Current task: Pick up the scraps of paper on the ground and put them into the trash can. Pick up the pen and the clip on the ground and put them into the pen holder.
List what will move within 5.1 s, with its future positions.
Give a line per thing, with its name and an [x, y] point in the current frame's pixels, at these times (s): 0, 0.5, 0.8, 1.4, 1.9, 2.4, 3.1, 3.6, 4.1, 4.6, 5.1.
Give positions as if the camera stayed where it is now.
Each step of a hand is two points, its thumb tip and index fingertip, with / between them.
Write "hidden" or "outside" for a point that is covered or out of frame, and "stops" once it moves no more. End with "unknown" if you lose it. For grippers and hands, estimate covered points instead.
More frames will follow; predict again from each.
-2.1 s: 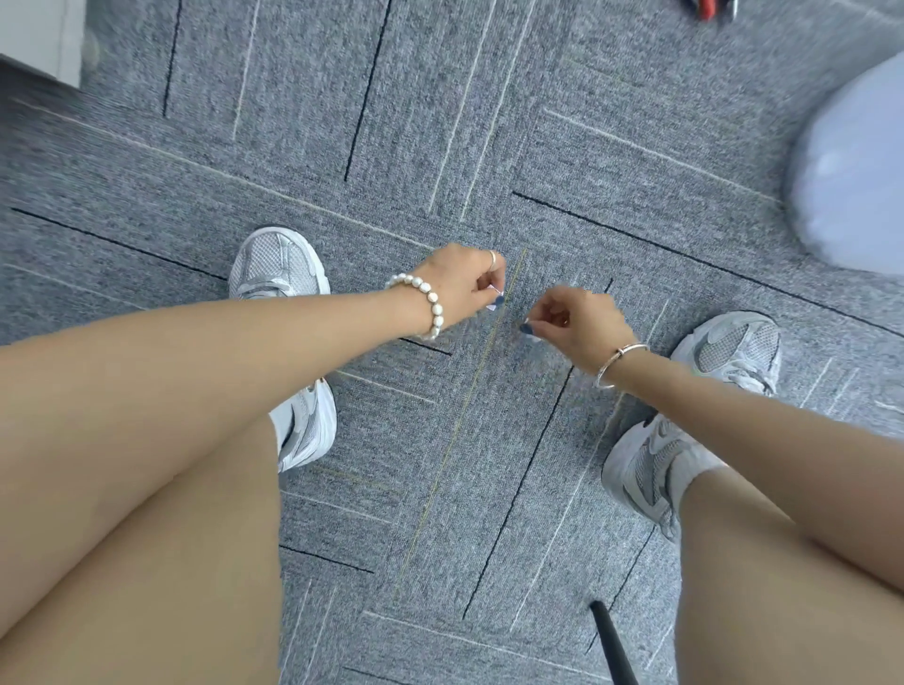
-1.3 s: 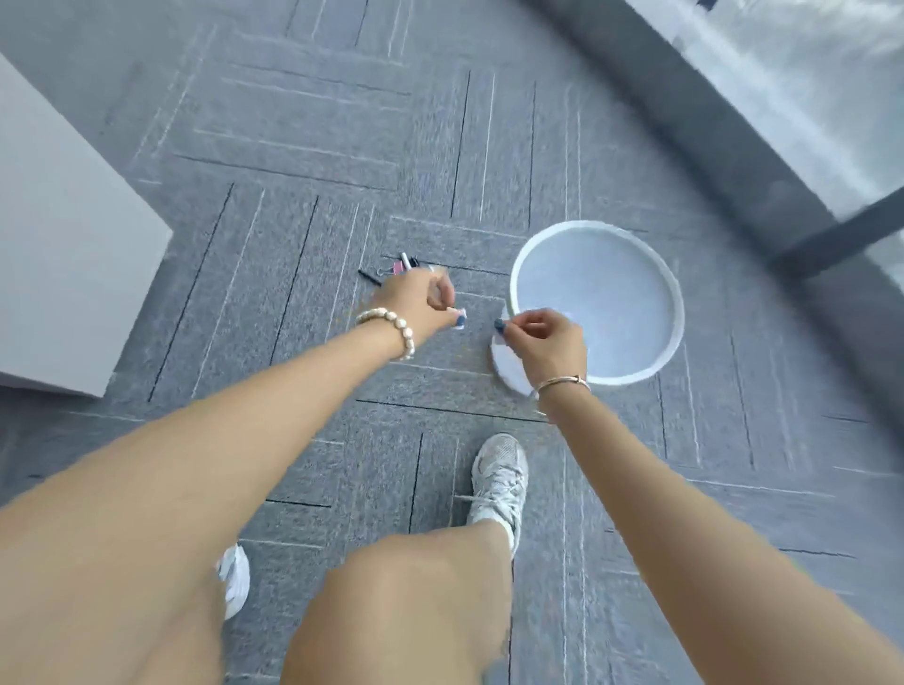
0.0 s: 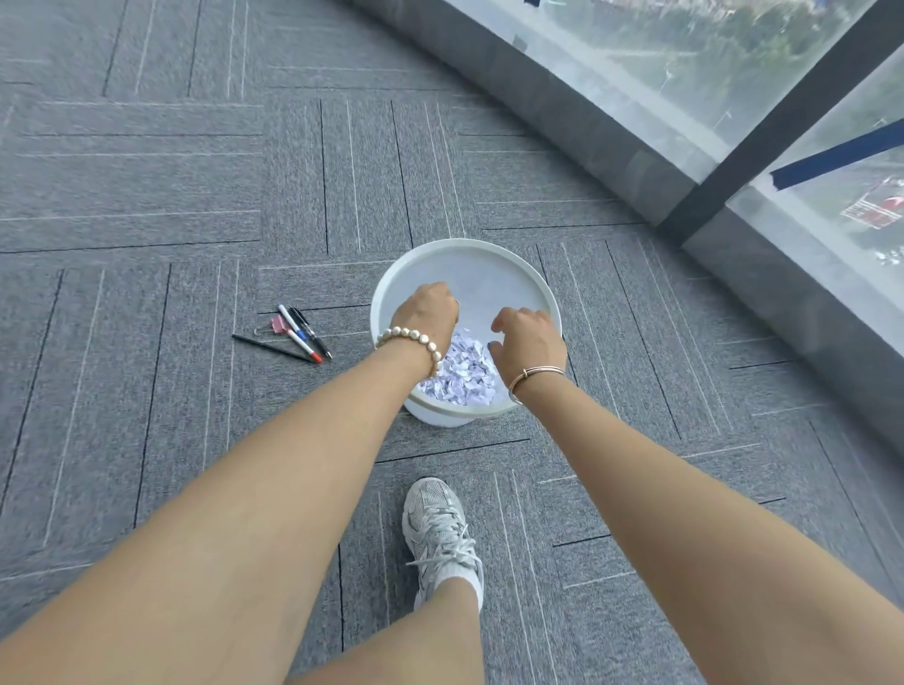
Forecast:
bunch of pens: [297, 336] [297, 336] [297, 336] [297, 336] [297, 336] [297, 336] [287, 336] [235, 336] [259, 447] [307, 444] [299, 423]
pink binder clip: [277, 325] [277, 325] [277, 325] [277, 325] [277, 325] [277, 325] [277, 325] [261, 316] [273, 431] [282, 431] hidden
left hand: [440, 312]/[445, 316] [430, 304]/[457, 287] [449, 306]/[451, 308] [326, 314]/[325, 310] [214, 395]/[215, 389] [234, 409]/[229, 387] [234, 419]/[229, 393] [236, 420]/[230, 393] [215, 452]/[219, 438] [283, 441]/[282, 432] [247, 435]/[249, 439]
right hand: [500, 334]/[497, 323] [497, 331]/[501, 319] [504, 331]/[505, 320] [399, 307]/[397, 297] [270, 371]/[276, 359] [293, 354]/[317, 317] [296, 344]/[306, 333] [245, 344]/[240, 322] [262, 456]/[255, 436] [311, 454]/[322, 450] [293, 439]/[302, 447]

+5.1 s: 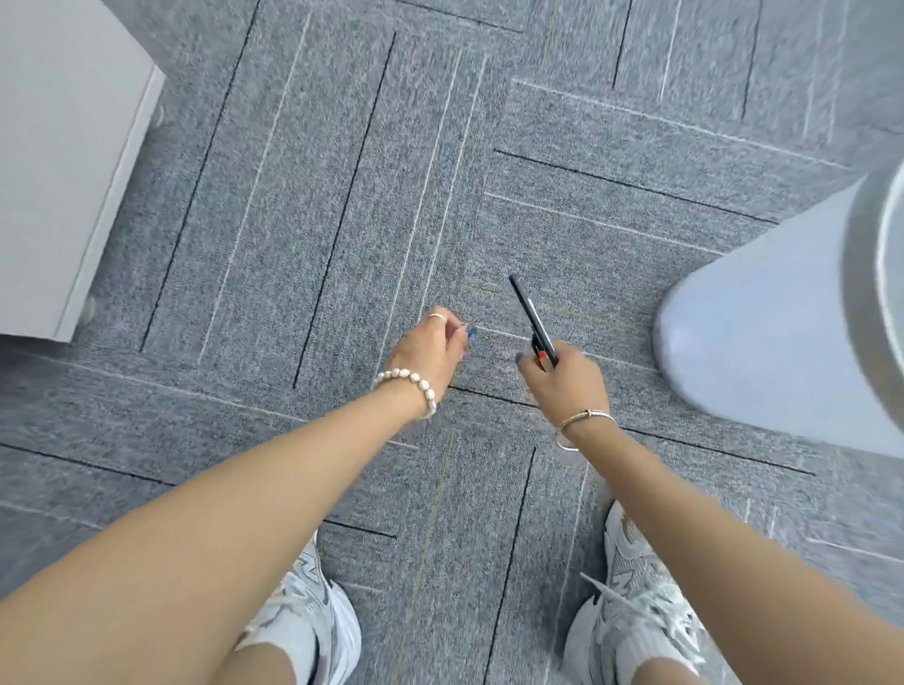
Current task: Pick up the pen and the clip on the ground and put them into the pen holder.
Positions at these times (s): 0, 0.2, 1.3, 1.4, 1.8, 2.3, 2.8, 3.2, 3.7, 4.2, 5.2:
bunch of pens: [540, 336] [568, 324] hidden hidden hidden hidden hidden hidden hidden hidden hidden
left hand: [463, 325]/[455, 329] [456, 298]/[462, 319] unknown

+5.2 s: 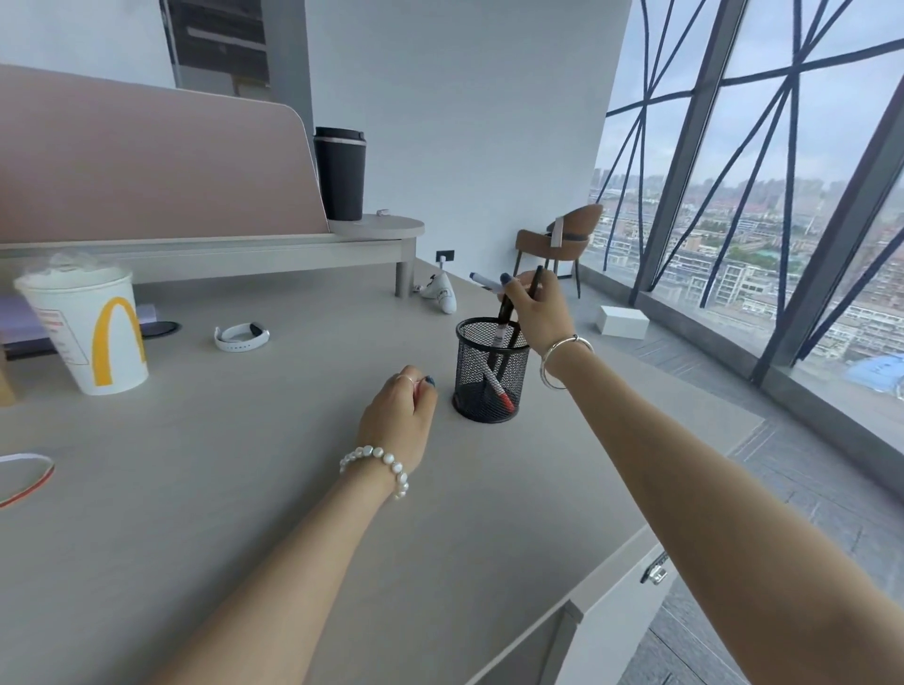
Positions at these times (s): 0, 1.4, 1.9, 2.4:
bunch of pens: [508, 336] [487, 401] stops
pink binder clip: hidden [390, 345] [442, 365] hidden
black mesh pen holder: [490, 370] [472, 383] [450, 423] [451, 425]
left hand: [425, 378]/[420, 398] [409, 325]/[409, 333] [459, 347]/[460, 338] [472, 376]/[473, 359]
right hand: [506, 274]/[514, 286] [453, 417]/[471, 363] [458, 464]/[487, 390] [467, 477]/[494, 428]

